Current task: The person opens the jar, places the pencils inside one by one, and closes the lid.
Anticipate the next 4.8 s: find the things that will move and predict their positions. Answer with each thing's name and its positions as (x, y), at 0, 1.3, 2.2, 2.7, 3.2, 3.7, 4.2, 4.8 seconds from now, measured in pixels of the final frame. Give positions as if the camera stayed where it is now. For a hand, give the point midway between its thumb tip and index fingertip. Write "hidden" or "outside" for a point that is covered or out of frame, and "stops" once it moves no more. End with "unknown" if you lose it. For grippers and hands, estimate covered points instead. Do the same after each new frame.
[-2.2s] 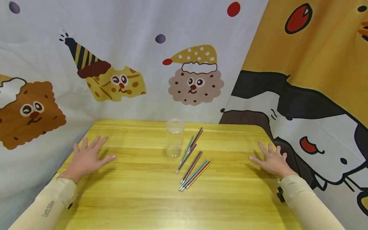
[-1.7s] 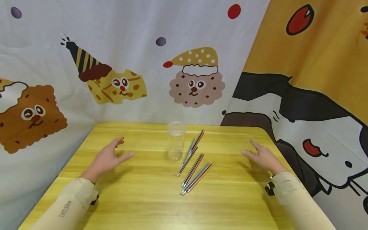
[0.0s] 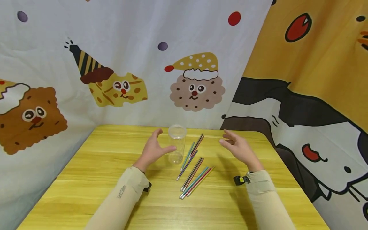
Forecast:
left hand: (169, 138) (181, 144) (182, 143) (181, 143) stops
right hand: (223, 135) (183, 124) (178, 127) (179, 128) (178, 129) (178, 128) (178, 129) (176, 130)

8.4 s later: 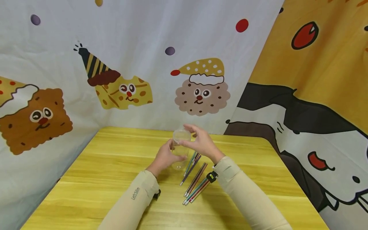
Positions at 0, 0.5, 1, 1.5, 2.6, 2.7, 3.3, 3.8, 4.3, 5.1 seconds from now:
clear plastic jar lid: (182, 136) (182, 136) (182, 136) (190, 129) (205, 147) (206, 148) (229, 158) (242, 159) stops
right hand: (182, 134) (181, 132) (181, 132) (189, 129) (203, 146) (205, 148) (229, 157) (242, 159) (241, 159) (235, 152)

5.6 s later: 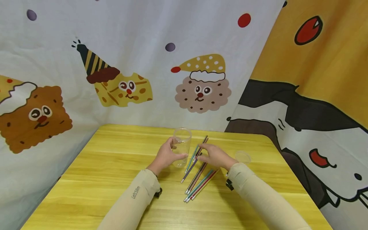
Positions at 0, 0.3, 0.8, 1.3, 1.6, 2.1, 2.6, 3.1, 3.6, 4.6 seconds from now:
teal pencil: (192, 158) (192, 158) (190, 160) (189, 160) (188, 161) (188, 162) (188, 165) (191, 154) (204, 114) (182, 145)
right hand: (199, 151) (191, 143) (185, 147) (186, 149) (188, 149) (189, 148) (190, 152) (192, 139) (211, 100) (184, 128)

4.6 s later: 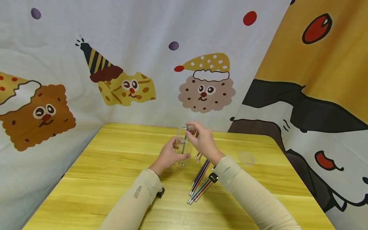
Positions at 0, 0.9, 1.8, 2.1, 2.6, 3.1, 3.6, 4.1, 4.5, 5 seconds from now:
right hand: (187, 128) (185, 132) (185, 131) (185, 131) (185, 132) (199, 125) (190, 147) (190, 153) (190, 158) (190, 160)

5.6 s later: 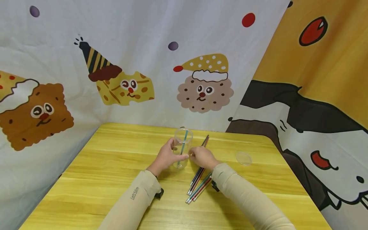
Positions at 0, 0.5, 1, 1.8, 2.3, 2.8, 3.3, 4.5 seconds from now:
dark striped pencil: (204, 143) (203, 143) (204, 142) (201, 143) (201, 143) (186, 146) (195, 121) (185, 148)
right hand: (190, 156) (192, 156) (195, 156) (193, 154) (189, 157) (189, 155) (194, 134) (185, 127)

